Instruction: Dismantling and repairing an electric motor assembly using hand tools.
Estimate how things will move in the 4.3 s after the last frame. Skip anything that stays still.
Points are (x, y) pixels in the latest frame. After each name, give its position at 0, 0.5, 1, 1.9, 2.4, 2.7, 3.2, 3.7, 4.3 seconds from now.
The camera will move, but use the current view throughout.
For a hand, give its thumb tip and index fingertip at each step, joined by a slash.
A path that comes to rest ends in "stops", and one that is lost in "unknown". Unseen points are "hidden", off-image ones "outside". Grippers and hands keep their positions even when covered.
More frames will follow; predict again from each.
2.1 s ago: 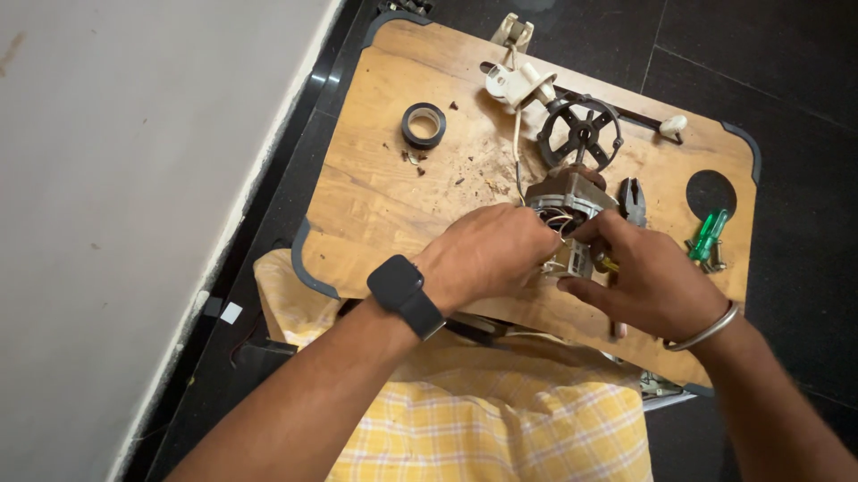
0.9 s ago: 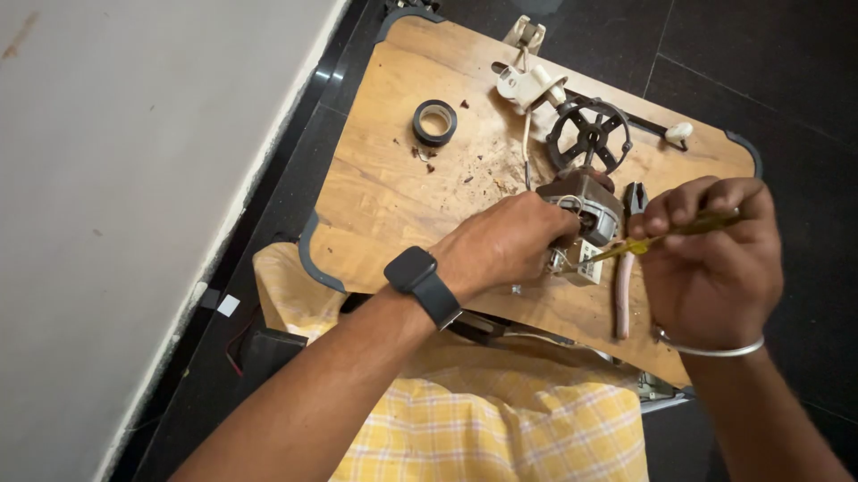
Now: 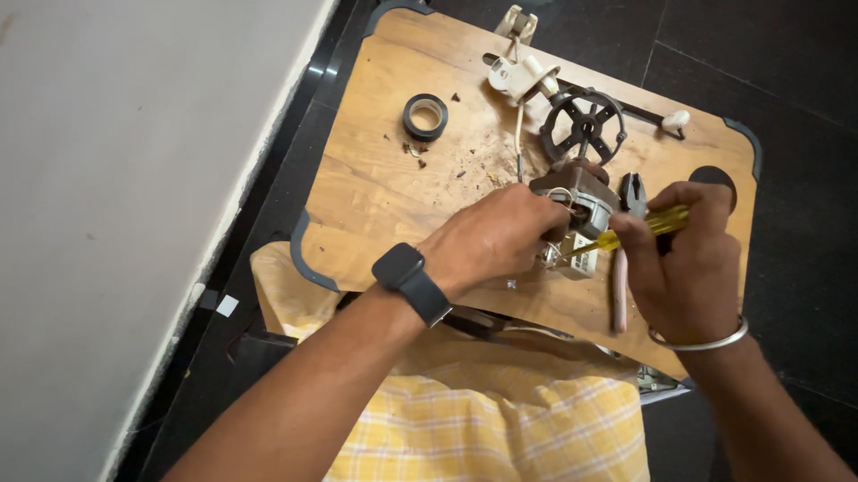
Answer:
right hand: (620, 216)/(670, 201) (633, 222)/(647, 209) (607, 214)/(656, 211) (652, 224)/(654, 213) (646, 227)/(650, 216) (647, 216)/(661, 202) (646, 206)/(649, 195) (644, 205)/(649, 201) (649, 227)/(653, 209)

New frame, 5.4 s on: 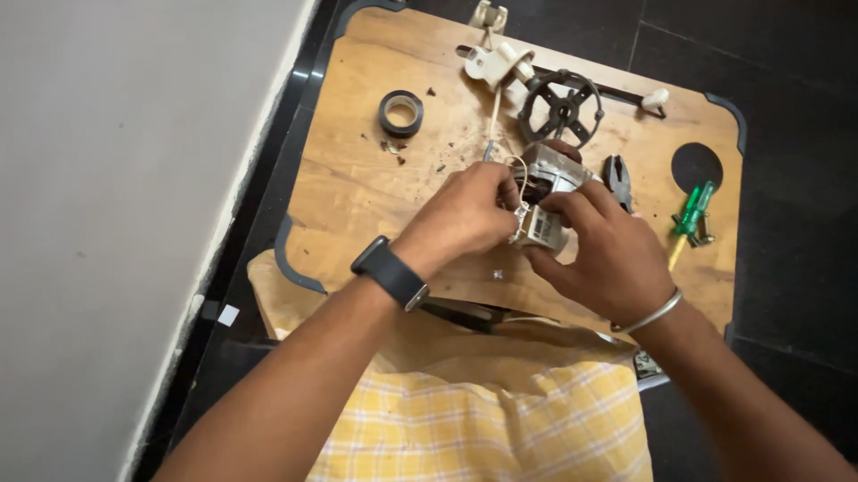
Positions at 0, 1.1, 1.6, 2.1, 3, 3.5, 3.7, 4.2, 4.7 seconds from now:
electric fan motor assembly: (552, 181) (544, 186) (545, 192) (551, 197) (542, 197) (544, 177) (551, 184) (541, 190) (515, 225)
small yellow screwdriver: hidden hidden hidden hidden hidden hidden hidden (607, 257) (465, 208)
left hand: (506, 217)/(507, 205) (523, 229)/(490, 253) (465, 225)/(460, 223) (500, 268)/(506, 260) (471, 224)/(475, 209) (471, 208)/(491, 184) (506, 287)/(487, 260) (534, 277)/(517, 249) (530, 285)/(509, 249)
right hand: (531, 255)/(549, 209) (525, 285)/(559, 249) (532, 297)/(544, 257) (549, 320)/(549, 288) (526, 318)/(536, 287) (534, 286)/(535, 264) (545, 268)/(537, 242) (588, 231)/(562, 217) (475, 172)/(481, 142)

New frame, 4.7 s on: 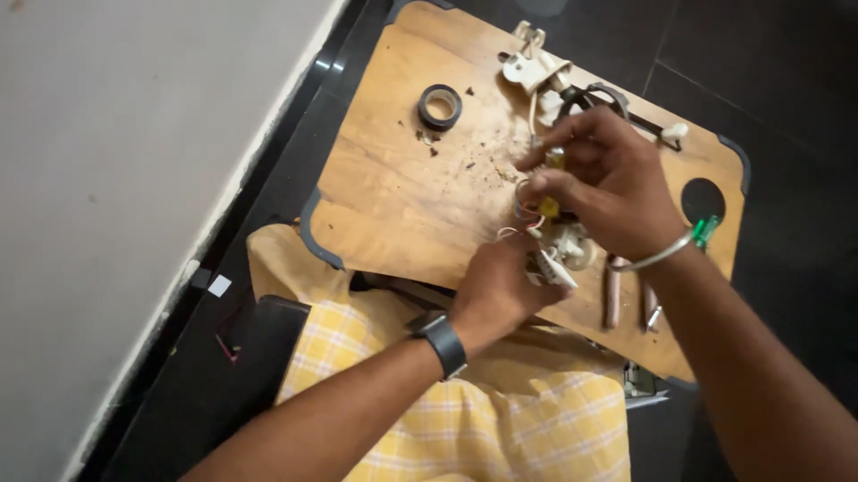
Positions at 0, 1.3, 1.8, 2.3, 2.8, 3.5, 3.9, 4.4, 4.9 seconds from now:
electric fan motor assembly: (560, 228) (554, 225) (554, 235) (560, 227) (578, 202) (572, 202) (587, 203) (595, 214) (615, 220)
small yellow screwdriver: (551, 198) (524, 198) (508, 215) (589, 242) (645, 261) (633, 256) stops
green-handled screwdriver: (702, 234) (702, 234) (702, 234) (702, 234) (702, 234) (694, 246) (765, 168) (785, 201) (819, 228)
left hand: (568, 288)/(550, 250) (560, 285)/(549, 257) (560, 285)/(547, 249) (566, 291)/(548, 253) (566, 270)/(554, 273) (562, 269)/(557, 264) (597, 286)/(571, 265) (634, 306)/(588, 272) (650, 313)/(590, 287)
right hand: (540, 169)/(550, 140) (512, 162)/(499, 148) (481, 187)/(464, 181) (547, 153)/(528, 150) (646, 210)/(664, 208) (674, 262)/(715, 247) (696, 201)/(717, 161) (708, 227)/(794, 163) (719, 236)/(814, 187)

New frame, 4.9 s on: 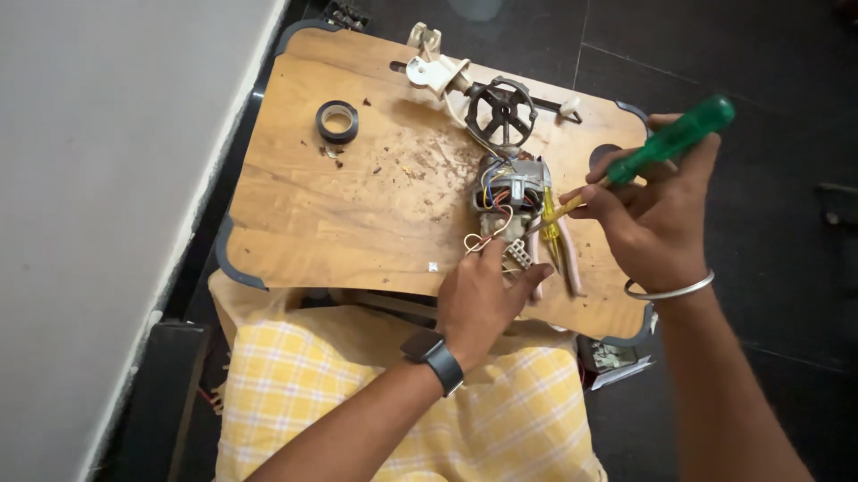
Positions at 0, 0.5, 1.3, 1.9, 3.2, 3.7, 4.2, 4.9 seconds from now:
green-handled screwdriver: (643, 158) (657, 163) (651, 176) (701, 168) (663, 207) (697, 213) (746, 215) (763, 234)
left hand: (553, 270)/(504, 257) (552, 268)/(512, 259) (528, 300)/(506, 244) (540, 283)/(517, 245) (543, 280)/(511, 255) (544, 282)/(512, 260) (546, 283)/(512, 261) (548, 290)/(513, 268)
right hand: (592, 185)/(651, 126) (592, 190)/(653, 133) (587, 205)/(630, 155) (711, 117)/(669, 116) (700, 122)/(659, 169) (733, 134)/(666, 165) (711, 135)/(651, 183) (707, 136)/(654, 204)

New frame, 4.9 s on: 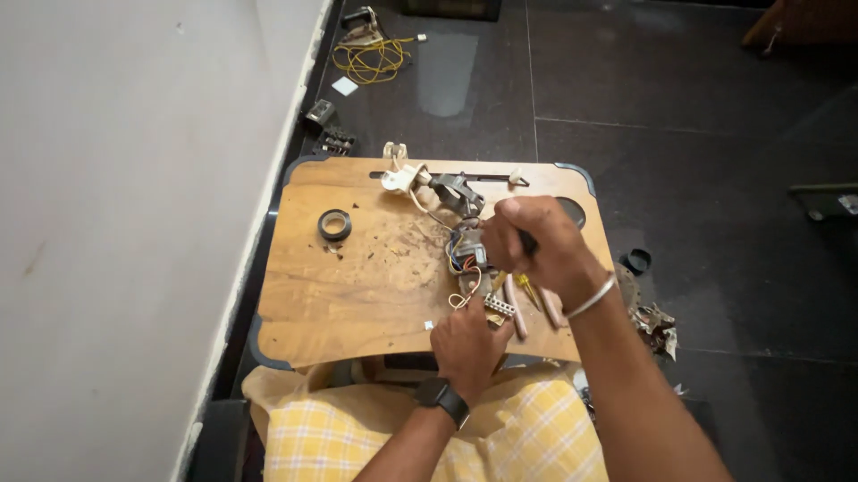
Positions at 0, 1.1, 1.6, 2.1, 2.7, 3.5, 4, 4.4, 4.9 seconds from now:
green-handled screwdriver: (524, 244) (528, 234) (519, 232) (524, 231) (516, 237) (519, 244) (543, 248) (512, 285) (524, 288)
left hand: (514, 322)/(482, 310) (507, 324)/(483, 313) (505, 325)/(483, 311) (503, 329)/(482, 301) (505, 327)/(483, 312) (503, 327)/(482, 322) (497, 329)/(479, 314) (498, 321)/(476, 297) (496, 328)/(473, 290)
right hand: (534, 185)/(525, 236) (530, 222)/(530, 205) (558, 207)/(522, 196) (552, 213)/(518, 199) (525, 228)/(513, 210) (552, 216)/(501, 203) (560, 215)/(522, 228) (499, 298)/(498, 290) (496, 302)/(496, 290)

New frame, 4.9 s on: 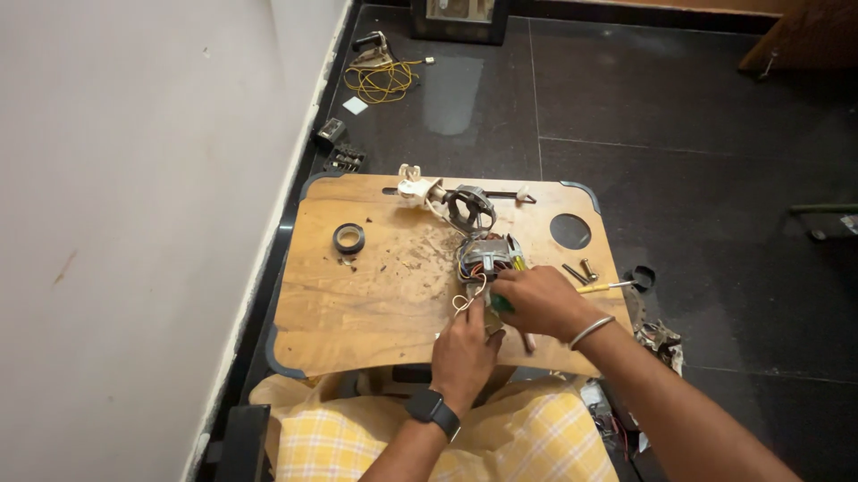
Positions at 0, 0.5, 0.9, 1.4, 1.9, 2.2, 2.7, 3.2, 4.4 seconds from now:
green-handled screwdriver: (530, 297) (509, 291) (495, 279) (538, 270) (593, 273) (525, 304) (514, 300) (522, 297) (524, 290)
right hand: (502, 310)/(502, 299) (495, 305)/(513, 303) (490, 304)/(511, 299) (512, 281)/(521, 292) (652, 226)/(616, 253) (502, 318)/(487, 293) (501, 316)/(500, 301) (510, 310)/(506, 290) (504, 297)/(502, 291)

